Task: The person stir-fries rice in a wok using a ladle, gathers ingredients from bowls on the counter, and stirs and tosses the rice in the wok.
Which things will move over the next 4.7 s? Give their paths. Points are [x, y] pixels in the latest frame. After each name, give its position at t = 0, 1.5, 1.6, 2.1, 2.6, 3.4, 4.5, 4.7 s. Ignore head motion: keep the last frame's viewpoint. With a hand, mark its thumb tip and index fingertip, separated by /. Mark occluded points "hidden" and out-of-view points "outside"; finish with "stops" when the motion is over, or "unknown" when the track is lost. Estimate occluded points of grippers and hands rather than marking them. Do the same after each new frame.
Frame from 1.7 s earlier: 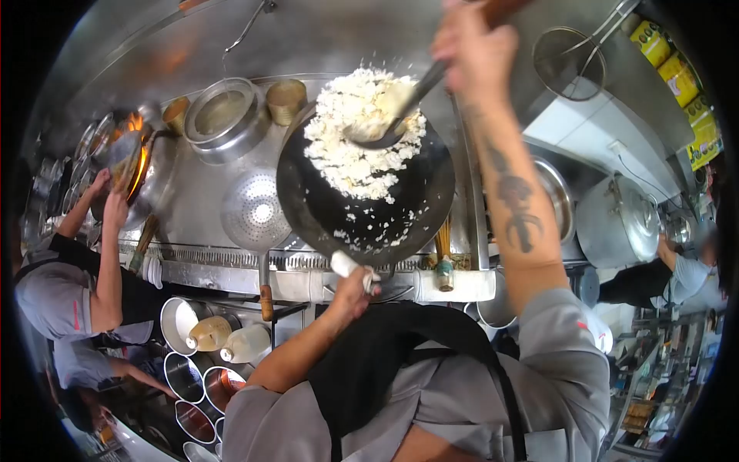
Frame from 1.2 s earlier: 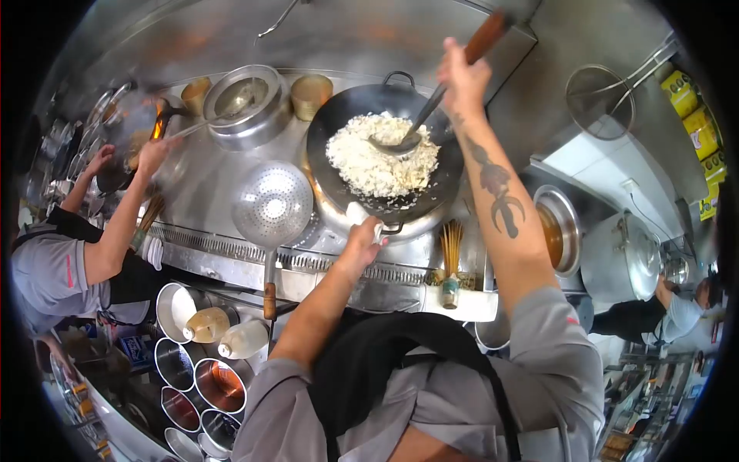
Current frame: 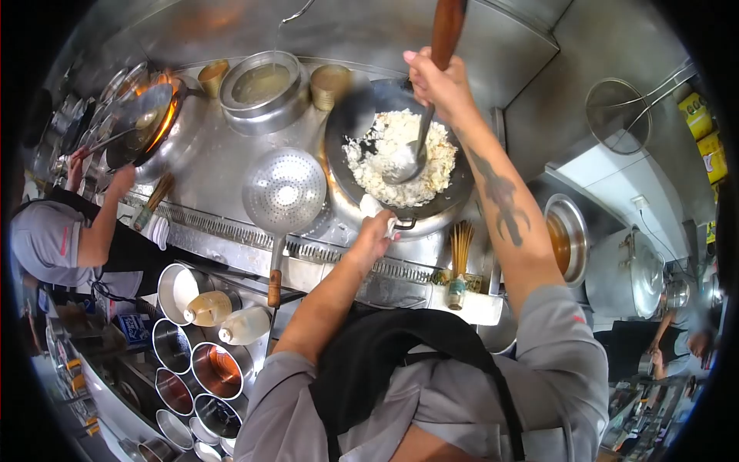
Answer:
black wok: [398, 150] [408, 175] [407, 181] [403, 154] [401, 150] [405, 153] [410, 188] [406, 184]
metal ladle with wooden handle: [430, 106] [464, 134] [485, 115] [453, 115] [443, 82] [445, 107] [484, 120] [493, 116]
white cloth: [375, 211] [377, 235] [374, 267] [373, 212] [372, 210] [372, 211] [375, 237] [370, 272]
left hand: [393, 212]/[394, 213] [394, 235]/[398, 234] [387, 268]/[390, 267] [389, 214]/[390, 216] [388, 211]/[390, 213] [390, 213]/[390, 213] [400, 233]/[405, 231] [387, 270]/[389, 266]
right hand: [408, 57]/[425, 72] [481, 72]/[478, 87] [510, 58]/[505, 74] [482, 59]/[484, 68] [438, 21]/[446, 32] [429, 69]/[442, 82] [506, 44]/[512, 59] [516, 63]/[512, 73]

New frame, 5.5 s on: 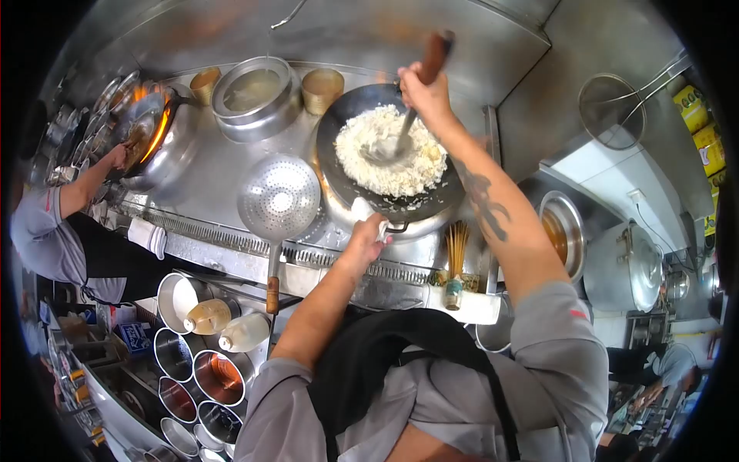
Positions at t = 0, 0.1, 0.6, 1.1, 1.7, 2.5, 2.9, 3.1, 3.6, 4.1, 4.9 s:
black wok: [391, 151] [393, 151] [391, 151] [393, 151] [395, 184] [402, 187] [401, 159] [397, 152] [395, 151] [392, 151] [398, 202]
metal ladle with wooden handle: [413, 109] [425, 91] [419, 91] [432, 126] [477, 106] [469, 126] [557, 105] [451, 122] [432, 90] [408, 108] [475, 118]
white cloth: [366, 214] [366, 214] [366, 212] [367, 214] [375, 251] [370, 237] [364, 216] [367, 214] [366, 214] [367, 213] [377, 271]
left hand: [384, 216]/[386, 217] [383, 216]/[386, 216] [384, 216]/[386, 217] [384, 214]/[384, 216] [393, 248]/[396, 245] [392, 235]/[398, 233] [380, 218]/[383, 218] [385, 216]/[386, 217] [384, 215]/[385, 217] [385, 216]/[386, 217] [399, 263]/[406, 265]
right hand: [406, 59]/[412, 72] [402, 35]/[408, 47] [408, 50]/[413, 59] [400, 76]/[425, 88] [501, 46]/[500, 58] [480, 61]/[491, 74] unknown

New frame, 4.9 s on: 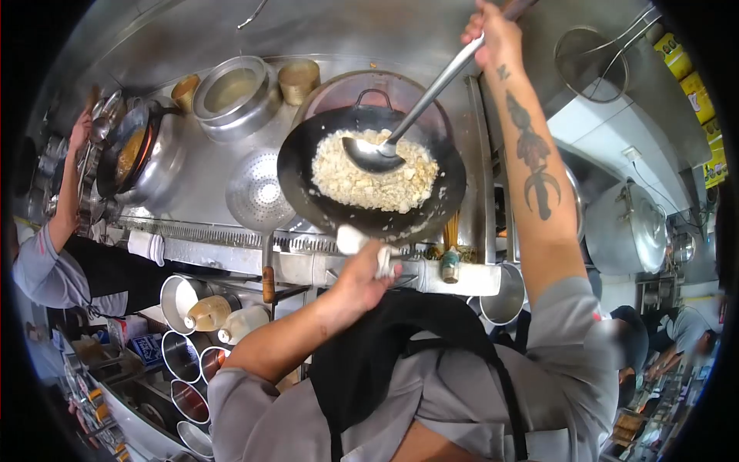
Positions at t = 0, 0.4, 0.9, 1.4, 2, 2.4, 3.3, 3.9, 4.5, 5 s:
black wok: [372, 173] [381, 158] [379, 168] [372, 130] [368, 129] [370, 129] [374, 141] [382, 150] [379, 140] [373, 128]
metal ladle with wooden handle: [441, 81] [425, 63] [449, 68] [402, 78] [379, 69] [372, 71] [440, 85] [431, 70] [506, 35] [410, 46]
white cloth: [358, 245] [359, 244] [357, 261] [352, 193] [351, 193] [350, 192] [356, 208] [354, 214] [346, 202] [350, 193]
left hand: [380, 234]/[388, 236] [373, 244]/[375, 244] [372, 248]/[376, 250] [368, 191]/[369, 192] [368, 193]/[372, 195] [369, 192]/[372, 194] [378, 207]/[380, 206] [370, 225]/[377, 225] [361, 201]/[364, 202] [368, 193]/[369, 194]
right hand: [478, 2]/[483, 15] outside [472, 1]/[465, 11] [396, 39]/[405, 47] [360, 35]/[369, 43] [343, 35]/[356, 41] [443, 44]/[450, 55] outside unknown

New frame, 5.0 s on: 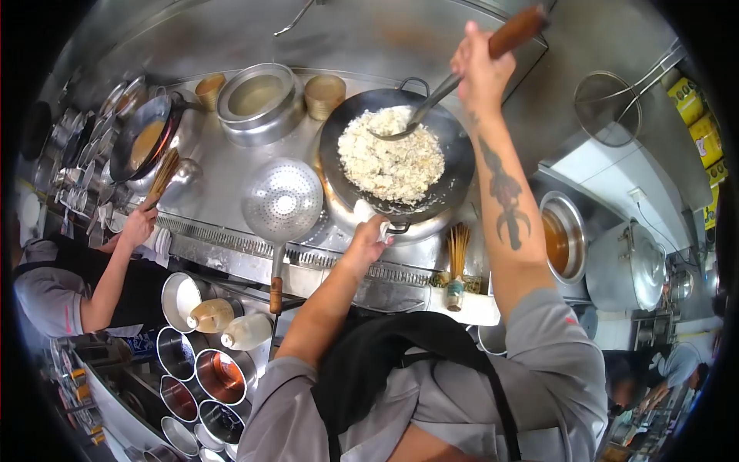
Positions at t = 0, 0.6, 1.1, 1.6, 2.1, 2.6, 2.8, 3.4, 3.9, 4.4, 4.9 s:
black wok: [397, 155] [396, 156] [397, 169] [397, 203] [399, 180] [395, 156] [394, 156] [392, 154] [393, 161] [395, 200] [396, 177]
metal ladle with wooden handle: [450, 84] [428, 114] [448, 135] [470, 102] [456, 128] [434, 128] [452, 88] [415, 110] [447, 150] [462, 107] [452, 130]
white cloth: [368, 215] [369, 216] [374, 228] [362, 287] [368, 260] [367, 216] [366, 215] [367, 215] [368, 217] [364, 289] [368, 254]
left hand: [386, 217]/[386, 218] [386, 214]/[386, 216] [391, 227]/[395, 228] [381, 285]/[382, 282] [381, 265]/[384, 264] [385, 217]/[386, 218] [384, 213]/[385, 215] [387, 214]/[387, 216] [387, 217]/[387, 220] [383, 288]/[383, 288] [381, 259]/[383, 257]
right hand: [469, 28]/[471, 41] [392, 71]/[410, 84] [448, 100]/[454, 112] [486, 23]/[490, 42] [462, 77]/[458, 86] [454, 81]/[459, 93] [463, 39]/[469, 57] [386, 62]/[404, 71] [453, 115]/[457, 126] [473, 40]/[478, 57] [460, 77]/[457, 85]

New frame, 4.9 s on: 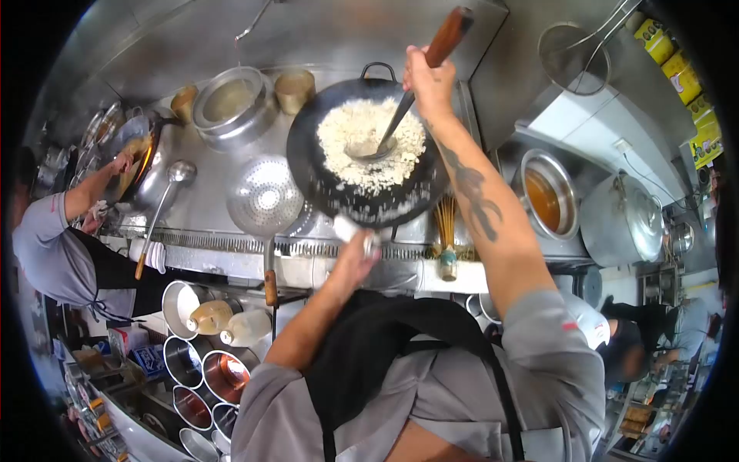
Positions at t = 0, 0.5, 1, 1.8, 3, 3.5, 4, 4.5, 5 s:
black wok: [368, 152] [365, 133] [361, 132] [365, 133] [372, 156] [370, 166] [364, 132] [357, 133] [355, 132]
metal ladle with wooden handle: [410, 95] [398, 94] [381, 63] [415, 94] [425, 63] [449, 62] [404, 63] [362, 74] [363, 71]
white cloth: [352, 232] [347, 194] [347, 194] [346, 194] [354, 235] [354, 254] [351, 196] stops
left hand: [366, 235]/[367, 233] [365, 193]/[366, 193] [363, 192]/[365, 193] [364, 192]/[365, 193] [371, 238]/[372, 235] [370, 251]/[372, 250] [366, 196]/[369, 195] stops
right hand: [408, 43]/[408, 52] [398, 58]/[403, 68] [357, 17]/[365, 26] [412, 58]/[418, 65] outside outside/[474, 22] [404, 17]/[415, 28] [361, 36]/[366, 45] [348, 28]/[357, 37]

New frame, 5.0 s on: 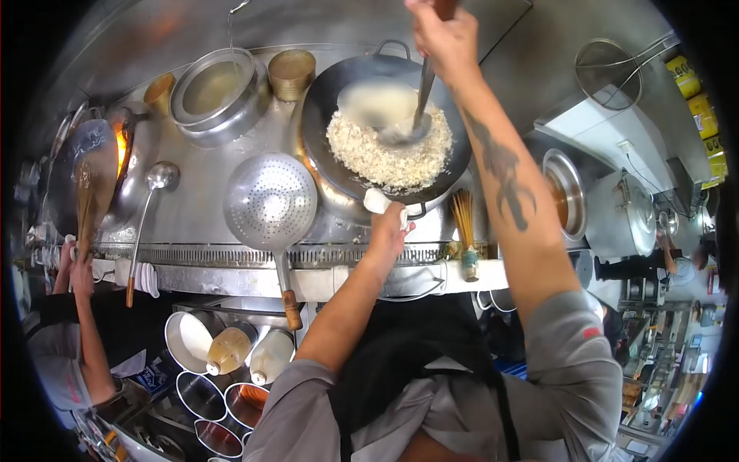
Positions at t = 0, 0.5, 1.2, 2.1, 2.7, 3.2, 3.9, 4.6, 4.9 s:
black wok: [386, 132] [391, 130] [404, 160] [422, 161] [393, 134] [392, 134] [393, 134] [400, 136] [399, 134]
metal ladle with wooden handle: [428, 69] [436, 86] [489, 99] [497, 118] [452, 85] [450, 73] [437, 84] [502, 82] [519, 100]
white cloth: [381, 204] [382, 204] [387, 241] [404, 244] [379, 203] stops
left hand: [404, 203]/[403, 201] [403, 204]/[405, 204] [407, 235]/[414, 234] [422, 247]/[425, 245] [397, 202]/[400, 201] stops
right hand: [413, 11]/[426, 25] [424, 51]/[433, 62] [515, 48]/[517, 62] [518, 52]/[517, 61] [466, 34]/[471, 43] [472, 18]/[473, 32] [424, 30]/[439, 41] [515, 31]/[520, 42] [528, 46]/[532, 58]

